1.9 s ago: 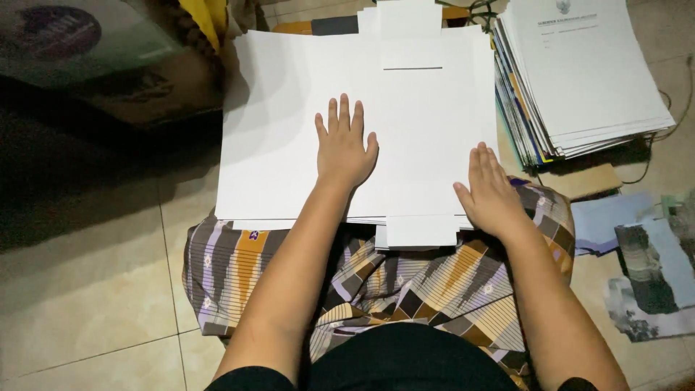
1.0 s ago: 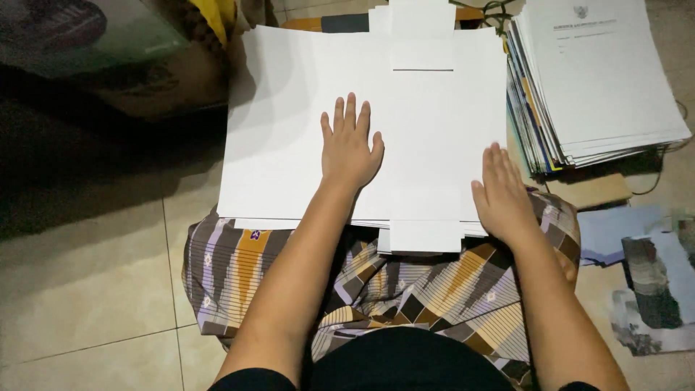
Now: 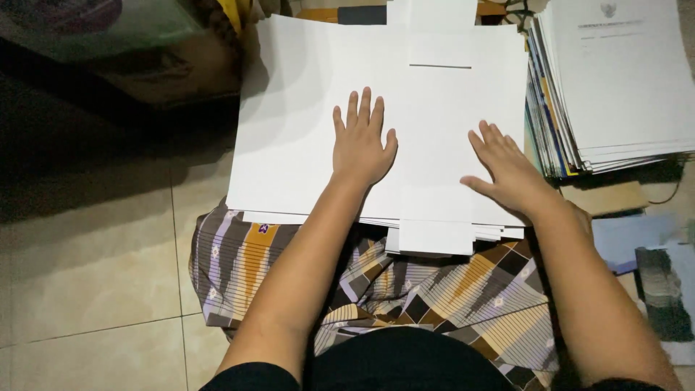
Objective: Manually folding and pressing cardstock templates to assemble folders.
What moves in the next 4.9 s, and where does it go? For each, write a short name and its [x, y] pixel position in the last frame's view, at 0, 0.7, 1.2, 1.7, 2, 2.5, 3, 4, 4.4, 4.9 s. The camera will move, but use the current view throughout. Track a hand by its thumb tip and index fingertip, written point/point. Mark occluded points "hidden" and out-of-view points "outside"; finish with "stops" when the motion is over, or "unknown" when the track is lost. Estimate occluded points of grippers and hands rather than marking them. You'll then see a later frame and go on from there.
left hand: [390, 132]/[378, 102] [391, 130]/[378, 100] [390, 128]/[380, 100] [381, 127]/[382, 104] [383, 130]/[379, 102] [383, 133]/[377, 104] [384, 129]/[373, 102] [390, 117]/[381, 89] [386, 130]/[384, 104] [383, 126]/[371, 94]
right hand: [461, 178]/[472, 132] [418, 221]/[436, 169] [419, 192]/[443, 156] [433, 109]/[458, 87] [440, 70]/[468, 53] [412, 58]/[431, 31] [446, 75]/[473, 56] [443, 89]/[480, 73] [413, 102]/[446, 80] [452, 60]/[489, 37]

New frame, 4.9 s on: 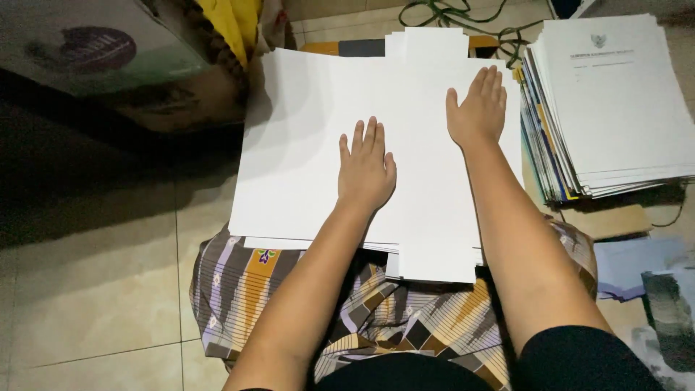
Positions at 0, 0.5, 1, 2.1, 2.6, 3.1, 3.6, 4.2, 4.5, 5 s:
left hand: [388, 156]/[376, 126] [395, 156]/[383, 129] [389, 156]/[377, 130] [391, 155]/[379, 129] [389, 154]/[374, 124] [398, 113]/[377, 82] [409, 132]/[391, 102] [353, 126]/[354, 106] [367, 131]/[372, 120] [381, 144]/[381, 123]
right hand: [453, 92]/[488, 71] [466, 232]/[496, 200] [459, 98]/[482, 74] [461, 97]/[489, 75] [475, 134]/[504, 110] [472, 144]/[497, 120] [468, 141]/[494, 121] [360, 171]/[355, 138] [418, 92]/[450, 65] [468, 213]/[495, 181]

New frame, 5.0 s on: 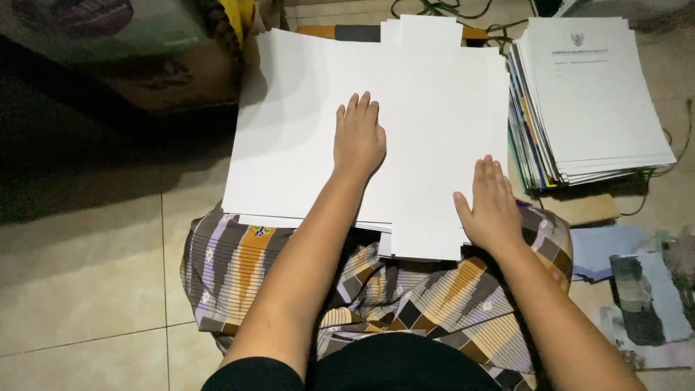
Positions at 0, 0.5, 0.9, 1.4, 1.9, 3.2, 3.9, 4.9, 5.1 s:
left hand: [375, 126]/[374, 106] [370, 125]/[369, 107] [361, 128]/[361, 102] [366, 118]/[365, 101] [356, 110]/[349, 93] [363, 116]/[360, 101] [389, 148]/[377, 117] [401, 104]/[388, 80] [397, 71]/[382, 46]
right hand: [457, 193]/[481, 164] [435, 81]/[466, 65] [376, 100]/[399, 70] [430, 138]/[457, 116] [373, 86]/[385, 55] [434, 72]/[469, 56] [467, 109]/[495, 91] [457, 108]/[481, 92] [459, 109]/[486, 88]

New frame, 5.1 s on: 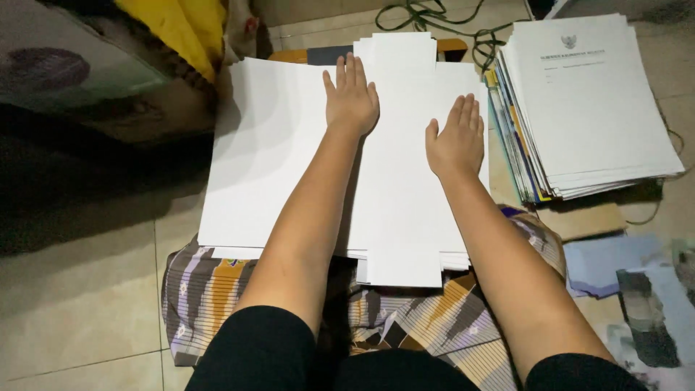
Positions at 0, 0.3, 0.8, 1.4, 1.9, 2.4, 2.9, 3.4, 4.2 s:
left hand: [370, 85]/[354, 59] [376, 144]/[363, 115] [366, 172]/[357, 141] [371, 125]/[360, 99] [356, 163]/[350, 135] [328, 150]/[317, 127] [350, 160]/[344, 131] [362, 165]/[356, 136] [369, 101]/[351, 68]
right hand: [436, 123]/[465, 99] [440, 119]/[469, 94] [439, 123]/[463, 97] [437, 121]/[459, 100] [418, 164]/[445, 139] [322, 126]/[325, 93] [424, 113]/[446, 84] [438, 209]/[453, 176] [437, 175]/[451, 140]

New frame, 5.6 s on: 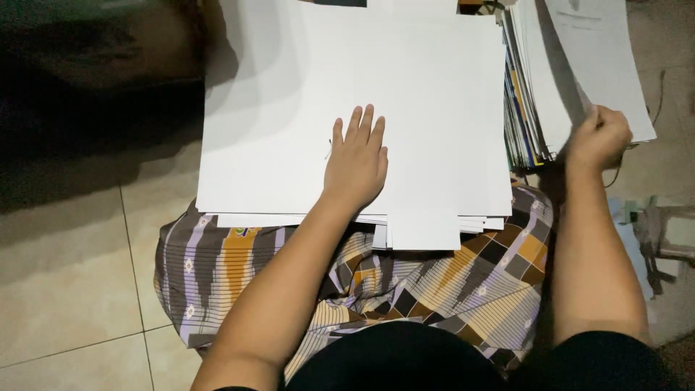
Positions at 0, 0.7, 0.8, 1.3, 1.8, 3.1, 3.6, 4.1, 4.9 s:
white cardstock folder with printed emblem: [601, 65] [439, 124] [444, 123] [437, 119] [434, 117] [372, 130] [373, 120] [369, 120] [364, 114]
left hand: [383, 151]/[379, 119] [393, 168]/[384, 129] [390, 177]/[384, 126] [378, 163]/[368, 116] [375, 161]/[365, 115] [216, 218]/[203, 105] [357, 145]/[353, 116] [352, 149]/[341, 119] [369, 36]/[357, 7]
right hand: [595, 115]/[592, 110] [489, 184]/[515, 169] [493, 198]/[517, 186] [497, 189]/[517, 172] [505, 179]/[514, 156] [353, 183]/[363, 136] [374, 170]/[371, 138] [362, 115]/[357, 86] [411, 123]/[415, 91]

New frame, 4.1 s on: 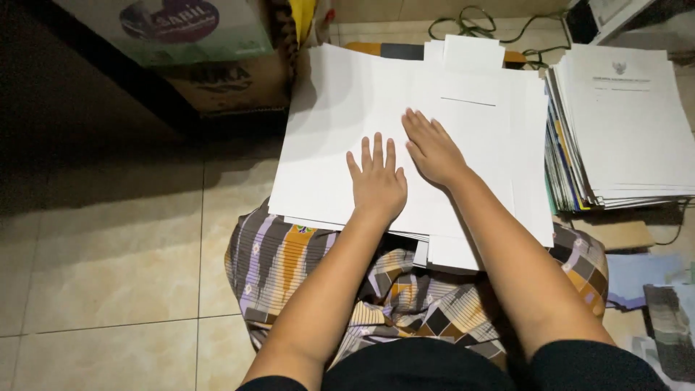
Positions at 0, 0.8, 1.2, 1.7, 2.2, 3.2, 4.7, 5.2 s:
left hand: [399, 168]/[390, 143] [416, 78]/[407, 56] [420, 159]/[413, 131] [417, 103]/[408, 76] [431, 135]/[418, 110] [424, 152]/[415, 130] [429, 156]/[413, 124] [432, 154]/[416, 127]
right hand: [408, 141]/[405, 117] [451, 151]/[455, 124] [452, 151]/[457, 124] [454, 151]/[459, 125] [461, 150]/[463, 128] [544, 232]/[539, 210] [499, 113]/[508, 89] [470, 250]/[480, 180]

